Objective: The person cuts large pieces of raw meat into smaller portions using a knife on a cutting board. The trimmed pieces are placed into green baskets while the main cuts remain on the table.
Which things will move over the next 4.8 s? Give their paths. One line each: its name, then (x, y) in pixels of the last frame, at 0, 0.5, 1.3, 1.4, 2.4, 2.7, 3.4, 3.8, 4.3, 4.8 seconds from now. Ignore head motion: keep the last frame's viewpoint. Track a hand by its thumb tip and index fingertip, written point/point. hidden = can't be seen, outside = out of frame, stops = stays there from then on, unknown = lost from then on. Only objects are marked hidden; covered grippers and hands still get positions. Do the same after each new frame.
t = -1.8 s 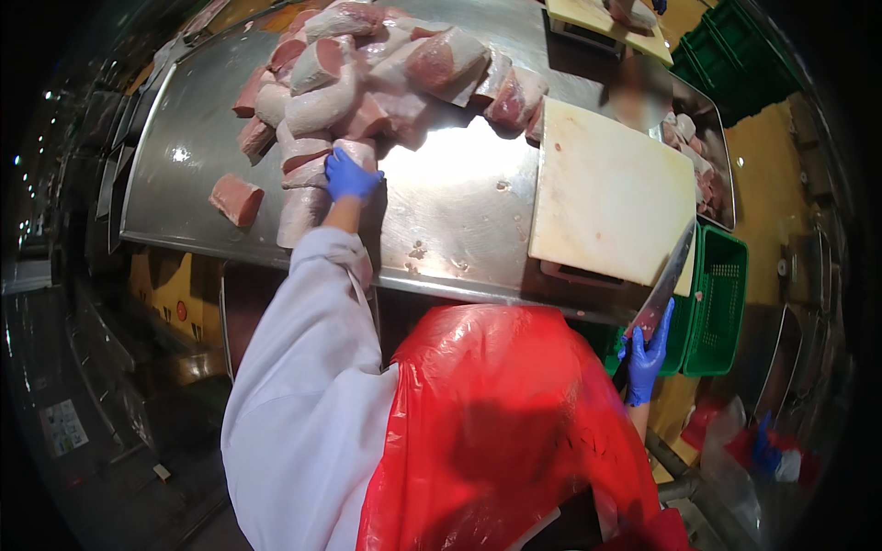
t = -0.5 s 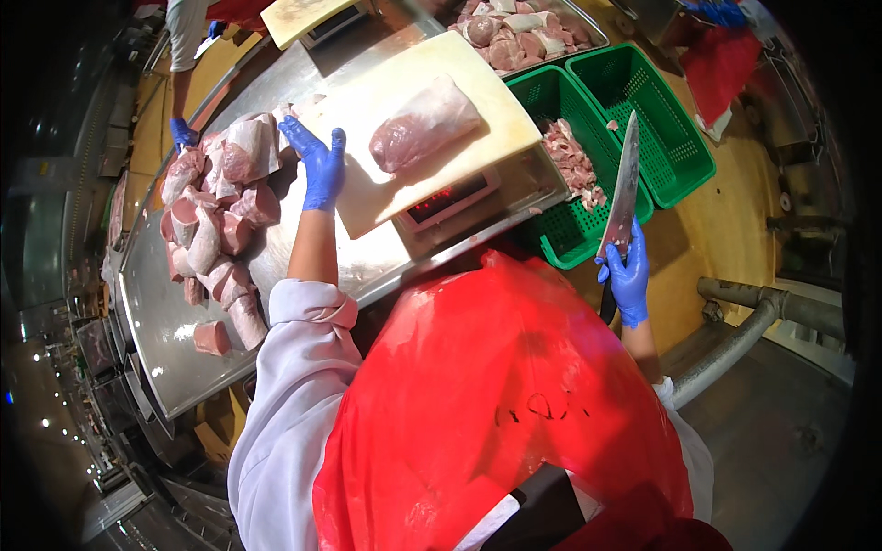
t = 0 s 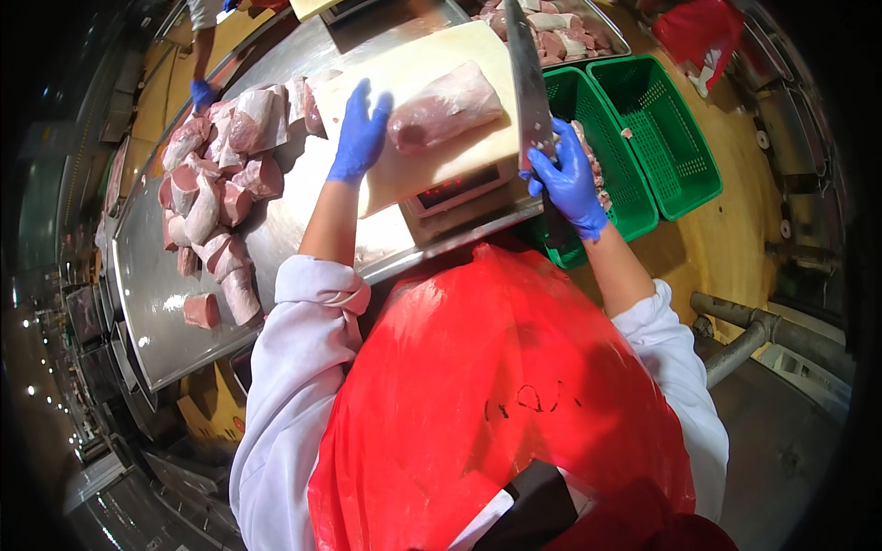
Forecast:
large kitchen knife: (535, 117) (462, 95) (413, 127) (388, 119) (437, 169) (475, 225) (416, 149) (486, 207) (561, 227) (566, 160)
small pork trimmings: hidden hidden hidden hidden (393, 149) (396, 146) (405, 138) (389, 132) (307, 142) (270, 289)
left hand: (394, 101)/(367, 83) (415, 145)/(410, 139) (415, 151)/(408, 141) (410, 151)/(402, 141) (344, 127)/(339, 115) (425, 130)/(409, 116) (399, 128)/(393, 123) (391, 129)/(384, 115) (298, 119)/(300, 118) (245, 276)/(261, 268)
right hand: (529, 153)/(535, 123) (470, 143)/(478, 106) (472, 169)/(433, 127) (448, 159)/(403, 119) (451, 236)/(448, 179) (471, 279)/(486, 222) (421, 194)/(431, 140) (532, 281)/(494, 221) (545, 262)/(581, 221) (563, 193)/(579, 145)

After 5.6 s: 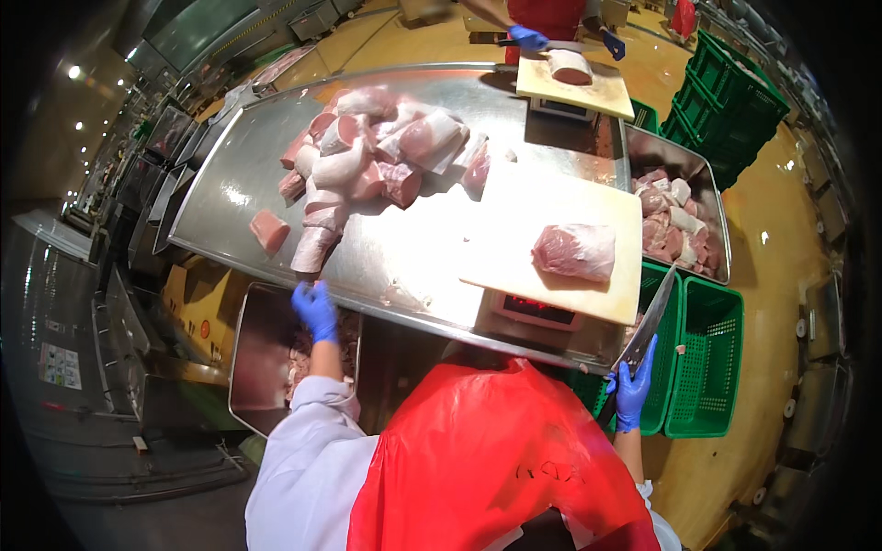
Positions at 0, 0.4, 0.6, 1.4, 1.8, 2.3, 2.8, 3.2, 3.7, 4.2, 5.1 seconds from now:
large kitchen knife: (641, 340) (648, 345) (597, 303) (577, 310) (624, 378) (637, 374) (675, 363) (657, 396) (600, 299) (553, 259) (649, 368)
thick pork loin piece: (573, 252) (576, 250) (578, 250) (588, 250) (588, 250) (588, 250) (603, 256) (440, 220) hidden hidden hidden
long fat-covered pork loin piece: (311, 249) (311, 249) (311, 249) (311, 249) (311, 249) (311, 249) (311, 249) (311, 249) (311, 249) (322, 250) (580, 239)
pink pork end slice: hidden hidden hidden (542, 229) (535, 208) hidden hidden hidden hidden hidden hidden
left hand: (321, 286)/(304, 281) (542, 264)/(553, 227) (541, 269)/(554, 239) (521, 226)/(524, 207) (533, 219)/(526, 203) (307, 297)/(305, 296) (590, 263)/(615, 255) (450, 241)/(440, 209) (324, 291)/(323, 282) (332, 250)/(310, 233) (565, 272)/(584, 204)
right hand: (621, 362)/(653, 334) (621, 370)/(650, 345) (597, 349)/(618, 308) (582, 379)/(594, 324) (613, 422)/(643, 378) (623, 409)/(657, 375) (658, 392)/(692, 361) (636, 417)/(673, 392) (590, 317)/(619, 272) (526, 299)/(567, 251) (614, 404)/(661, 376)

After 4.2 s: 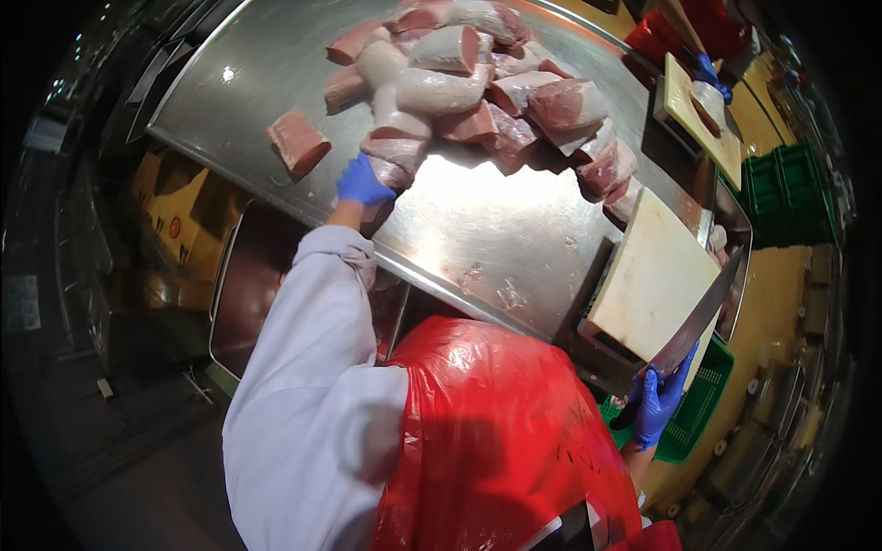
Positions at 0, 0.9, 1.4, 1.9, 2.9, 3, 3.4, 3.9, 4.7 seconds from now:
large kitchen knife: (682, 344) (682, 427) (681, 439) (689, 385) (660, 306) (654, 277) (664, 358) (648, 312) (661, 306)
long fat-covered pork loin piece: (378, 185) (680, 303) (665, 293) (669, 295) (673, 296) (676, 295) (674, 303) stops
left hand: (393, 188)/(363, 156) (660, 328)/(699, 279) (684, 248)/(669, 191) (652, 286)/(640, 286) (639, 296)/(634, 297) (638, 298)/(634, 300) (632, 305)/(627, 305) (625, 316)/(621, 316) (632, 227)/(637, 217)
right hand: (649, 368)/(693, 342) (652, 445)/(686, 435) (656, 451)/(682, 441) (669, 404)/(693, 385) (664, 342)/(672, 312) (660, 322)/(663, 287) (674, 402)/(674, 366) (662, 356)/(662, 321) (640, 339)/(672, 318)

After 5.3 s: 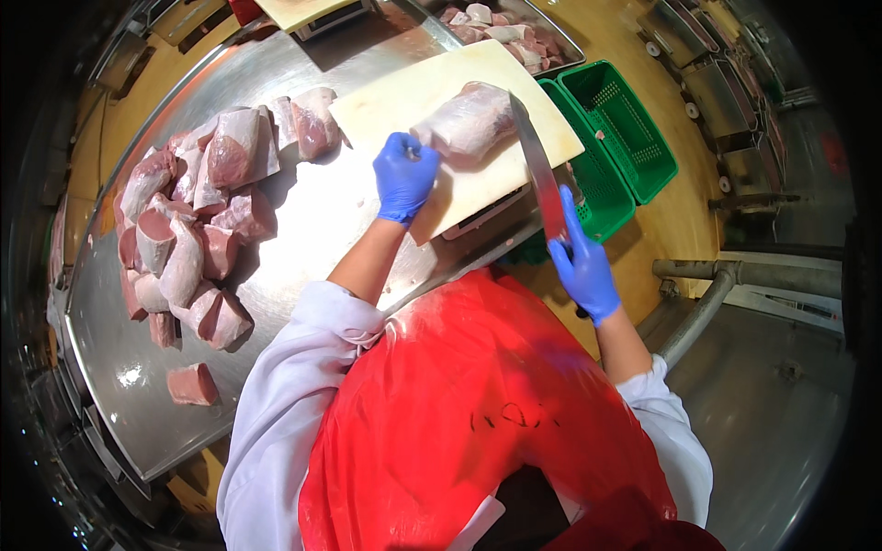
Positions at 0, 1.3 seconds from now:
large kitchen knife: (544, 186) (442, 147)
right hand: (558, 243)/(567, 189) (451, 202)/(458, 152)

